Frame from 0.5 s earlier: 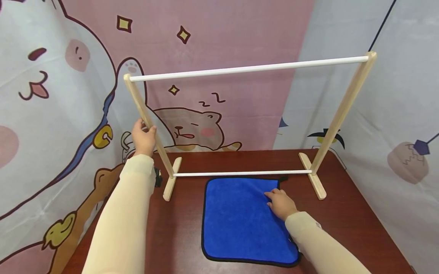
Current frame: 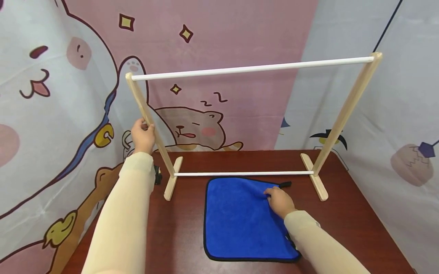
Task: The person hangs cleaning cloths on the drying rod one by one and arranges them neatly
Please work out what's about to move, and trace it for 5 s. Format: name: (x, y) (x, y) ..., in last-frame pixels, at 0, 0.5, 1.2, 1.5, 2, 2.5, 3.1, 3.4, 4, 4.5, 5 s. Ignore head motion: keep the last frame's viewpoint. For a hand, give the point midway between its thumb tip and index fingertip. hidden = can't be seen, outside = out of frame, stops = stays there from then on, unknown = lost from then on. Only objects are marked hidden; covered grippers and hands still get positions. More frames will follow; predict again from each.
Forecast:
blue cleaning cloth with black trim: (248, 219) (242, 212) (248, 192) (252, 185) (249, 167) (254, 161) (255, 145) (255, 134) (260, 121) (261, 108) (261, 102)
left hand: (154, 121) (155, 122) (154, 122) (154, 123) (154, 123) (155, 123) (155, 122) (154, 122) (157, 130) (188, 138) (225, 148)
right hand: (271, 198) (262, 182) (262, 159) (263, 151) (267, 135) (269, 121) (273, 99) (275, 84) (283, 60) (286, 44) (286, 37)

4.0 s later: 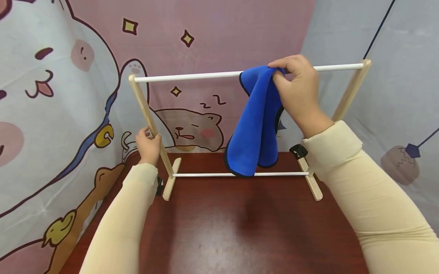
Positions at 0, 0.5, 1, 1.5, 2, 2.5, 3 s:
blue cleaning cloth with black trim: (258, 122) (260, 110) (260, 104) (258, 104) (260, 102) (258, 100) (255, 86)
left hand: (158, 131) (188, 138) (225, 148) (250, 151) (242, 143) (212, 117) (197, 84)
right hand: (279, 66) (283, 52) (283, 45) (281, 45) (289, 45) (301, 40) (311, 28)

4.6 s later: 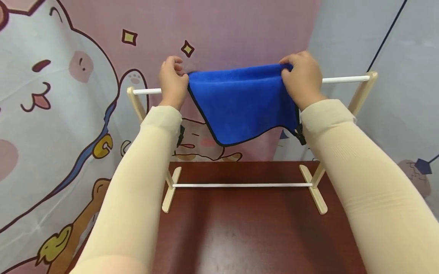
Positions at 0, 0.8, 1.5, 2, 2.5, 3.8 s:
blue cleaning cloth with black trim: (244, 97) (246, 105) (250, 107) stops
left hand: (187, 67) (198, 101) (209, 116) (209, 116) (192, 88) (199, 103)
right hand: (288, 64) (287, 72) (306, 78) (305, 86) (316, 69) (312, 90)

